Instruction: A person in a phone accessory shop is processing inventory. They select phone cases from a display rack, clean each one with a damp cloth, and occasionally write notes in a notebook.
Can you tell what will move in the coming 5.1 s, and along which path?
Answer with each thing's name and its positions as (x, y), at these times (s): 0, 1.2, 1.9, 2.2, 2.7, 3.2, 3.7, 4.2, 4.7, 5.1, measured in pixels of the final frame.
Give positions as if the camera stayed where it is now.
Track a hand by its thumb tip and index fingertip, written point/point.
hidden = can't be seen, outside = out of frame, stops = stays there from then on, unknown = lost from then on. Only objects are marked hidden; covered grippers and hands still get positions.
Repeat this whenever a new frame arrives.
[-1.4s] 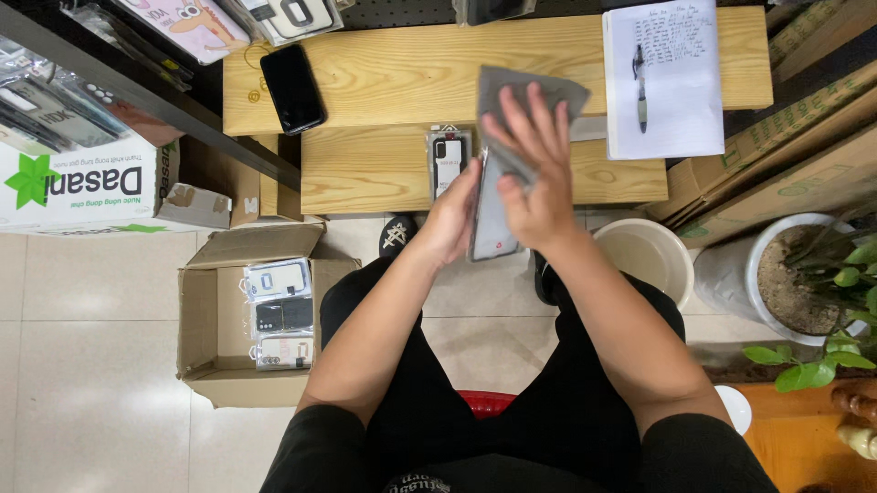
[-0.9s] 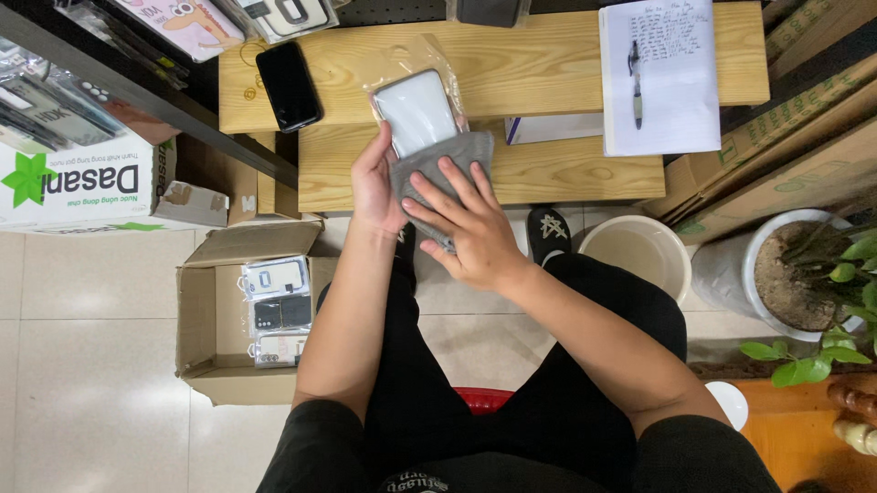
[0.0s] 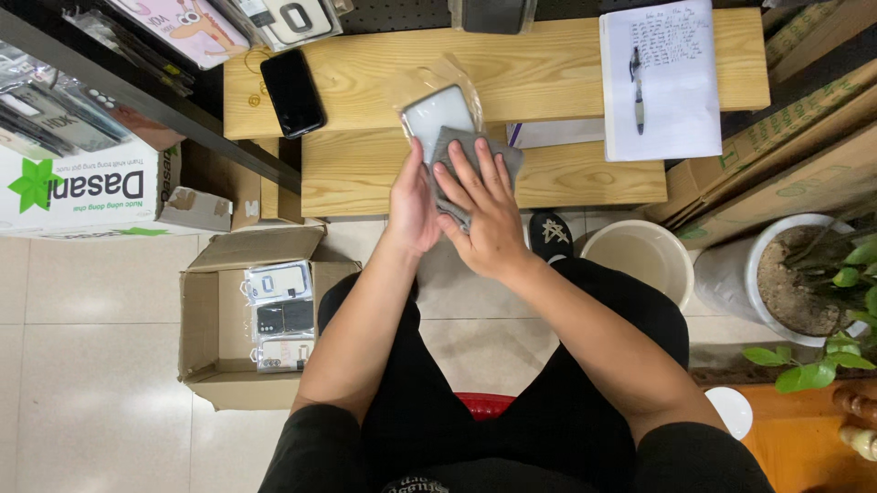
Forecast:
grey cleaning cloth: (476, 167) (609, 127) (593, 117) (589, 120) (585, 118) (605, 141) (547, 183) (508, 135) (468, 189) (534, 180)
teal phone case in plastic sleeve: (444, 130) (464, 103) (453, 81) stops
black-edged clear phone case in plastic sleeve: (454, 174) (454, 174) (452, 169) (451, 167) (455, 163) (490, 172) (484, 184) (487, 221) (447, 130) (445, 146)
left hand: (413, 142)/(457, 130) (468, 82)/(435, 86) (489, 163)/(491, 146) (477, 194)/(442, 175) (472, 202)/(444, 174) (512, 210)/(477, 170) (504, 204)/(492, 178) (476, 209)/(500, 190) (417, 153)/(454, 142) (433, 150)/(435, 115)
right hand: (438, 220)/(435, 171) (671, 103)/(629, 89) (658, 91)/(638, 103) (653, 95)/(634, 101) (649, 91)/(622, 91) (670, 125)/(626, 117) (571, 155)/(542, 152) (472, 209)/(465, 147) (439, 262)/(425, 216) (576, 151)/(559, 154)

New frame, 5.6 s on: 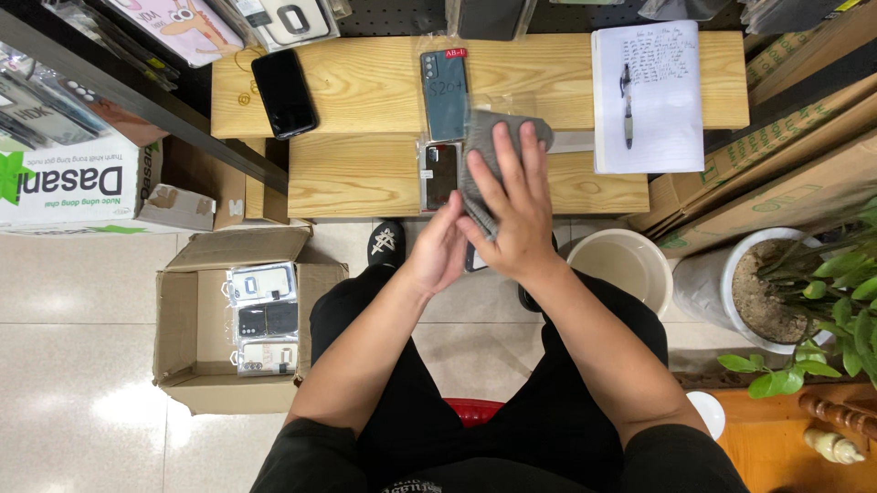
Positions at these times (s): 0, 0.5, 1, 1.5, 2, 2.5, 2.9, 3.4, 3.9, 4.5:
grey cleaning cloth: (504, 157) (456, 203) (512, 199) (509, 188) (505, 194) (514, 182) (481, 208) (525, 185) (531, 169) (537, 173)
black-edged clear phone case in plastic sleeve: (477, 226) (438, 144) (427, 161) (462, 190) (430, 168) (470, 188) (411, 156) (455, 162) (454, 165) (445, 154)
left hand: (455, 197)/(490, 176) (405, 168)/(432, 150) (434, 172)/(425, 145) (471, 204)/(467, 173) (438, 178)/(430, 149) (478, 200)/(480, 176) (406, 167)/(386, 137) (475, 189)/(463, 167) (478, 188)/(467, 169) (465, 185)/(456, 168)
right hand: (456, 224)/(469, 158) (429, 271)/(412, 226) (542, 182)/(528, 173) (497, 184)/(476, 160) (522, 177)/(513, 170) (509, 179)/(481, 162) (474, 192)/(466, 201) (517, 160)/(519, 166) (525, 184)/(521, 168) (565, 160)/(546, 144)

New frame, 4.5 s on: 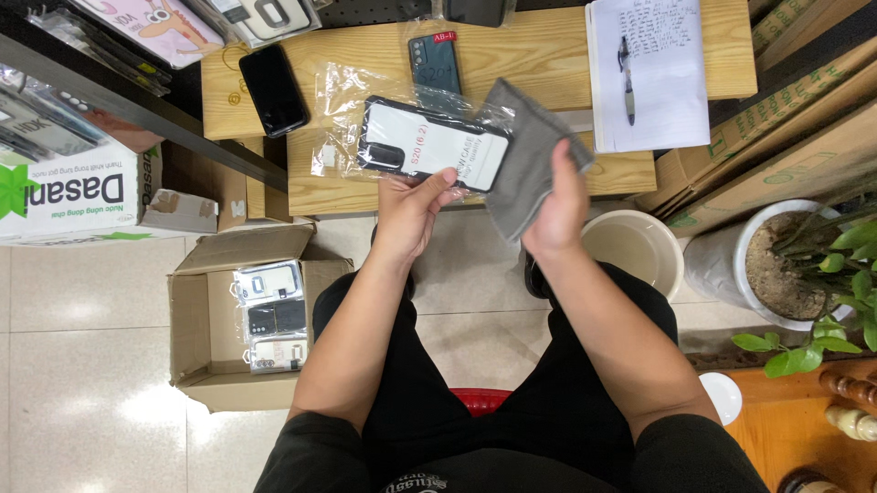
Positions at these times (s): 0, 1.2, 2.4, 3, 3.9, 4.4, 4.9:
grey cleaning cloth: (528, 157) (481, 172) (467, 183) (523, 155) (506, 179) (467, 185) (481, 174)
black-edged clear phone case in plastic sleeve: (433, 144) (411, 143) (457, 139) (496, 219) (489, 231) (474, 234) (457, 237)
left hand: (455, 174)/(446, 158) (408, 161)/(416, 152) (436, 153)/(476, 152) (500, 198)/(506, 159) (485, 202)/(490, 155) (481, 211)/(491, 180) (475, 218)/(495, 196)
right hand: (554, 143)/(536, 127) (460, 240)/(451, 186) (438, 248)/(434, 183) (530, 171)/(518, 119) (520, 205)/(492, 145) (457, 258)/(429, 200) (459, 238)/(444, 182)

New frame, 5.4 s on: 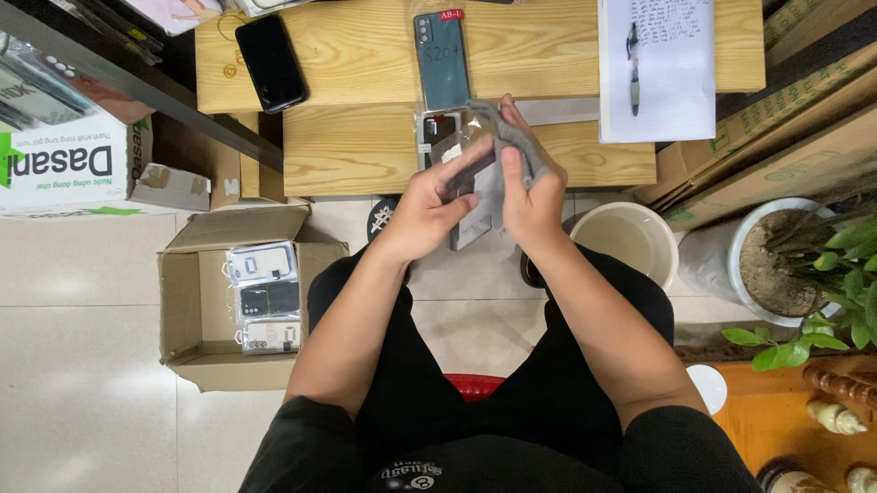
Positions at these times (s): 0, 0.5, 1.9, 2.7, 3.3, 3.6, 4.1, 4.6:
grey cleaning cloth: (518, 151) (486, 155) (474, 160) (489, 160) (513, 167) (470, 183) (516, 155) (481, 162)
black-edged clear phone case in plastic sleeve: (473, 199) (467, 248) (464, 254) (467, 234) (447, 191) (457, 203) (474, 226) (474, 255)
left hand: (479, 202)/(489, 145) (491, 217)/(496, 155) (477, 206)/(489, 152) (469, 214)/(473, 145) (446, 184)/(443, 107) (481, 200)/(479, 130) (484, 219)/(494, 137) (485, 222)/(490, 166)
right hand: (512, 155)/(506, 116) (457, 232)/(436, 169) (466, 231)/(447, 161) (503, 218)/(466, 179) (528, 189)/(500, 131) (480, 205)/(459, 143) (524, 147)/(523, 131) (469, 233)/(435, 178)

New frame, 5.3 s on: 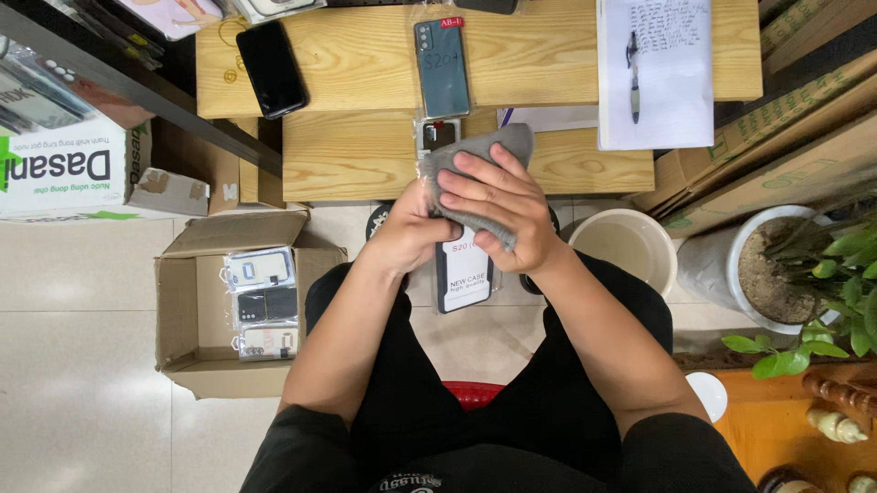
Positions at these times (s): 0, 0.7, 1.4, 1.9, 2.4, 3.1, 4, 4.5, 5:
grey cleaning cloth: (477, 175) (504, 165) (520, 148) (470, 163) (513, 146) (471, 155) (456, 170) (434, 190) (507, 173)
black-edged clear phone case in plastic sleeve: (465, 257) (450, 217) (475, 244) (464, 260) (451, 236) (459, 244) (440, 133) (377, 121) (423, 124)
left hand: (466, 241)/(476, 179) (446, 209)/(444, 118) (479, 240)/(491, 148) (471, 225)/(480, 180) (449, 212)/(457, 130) (426, 145)/(457, 138) (398, 144)/(432, 120) (333, 115)/(341, 85) (443, 154)/(436, 129)
right hand: (482, 250)/(441, 206) (517, 188)/(488, 144) (529, 146)/(516, 134) (451, 242)/(428, 183) (519, 166)/(500, 144) (430, 226)/(426, 165) (420, 241)/(406, 193) (432, 237)/(409, 214) (536, 150)/(521, 150)

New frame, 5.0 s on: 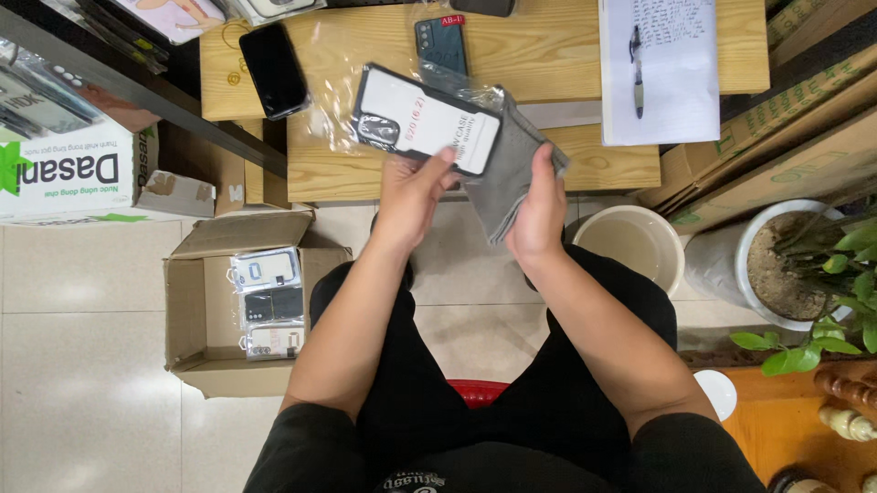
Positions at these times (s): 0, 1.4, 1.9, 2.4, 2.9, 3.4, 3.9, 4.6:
grey cleaning cloth: (510, 171) (529, 173) (523, 178) (442, 193) (510, 140) (547, 137) (463, 184) (559, 124)
black-edged clear phone case in plastic sleeve: (425, 123) (441, 134) (437, 133) (404, 126) (475, 210) (484, 182) (462, 137) (513, 210)
left hand: (446, 153)/(438, 128) (470, 163)/(465, 148) (476, 160)/(466, 137) (356, 140)/(421, 106) (461, 165)/(514, 171) (468, 193)/(484, 163) (408, 159)/(452, 142) (497, 239)/(509, 150)
right hand: (539, 148)/(524, 147) (553, 139)/(537, 134) (497, 161)/(507, 139) (416, 264)/(404, 218) (474, 211)/(475, 141) (564, 123)/(556, 117) (433, 242)/(427, 181) (592, 129)/(578, 117)

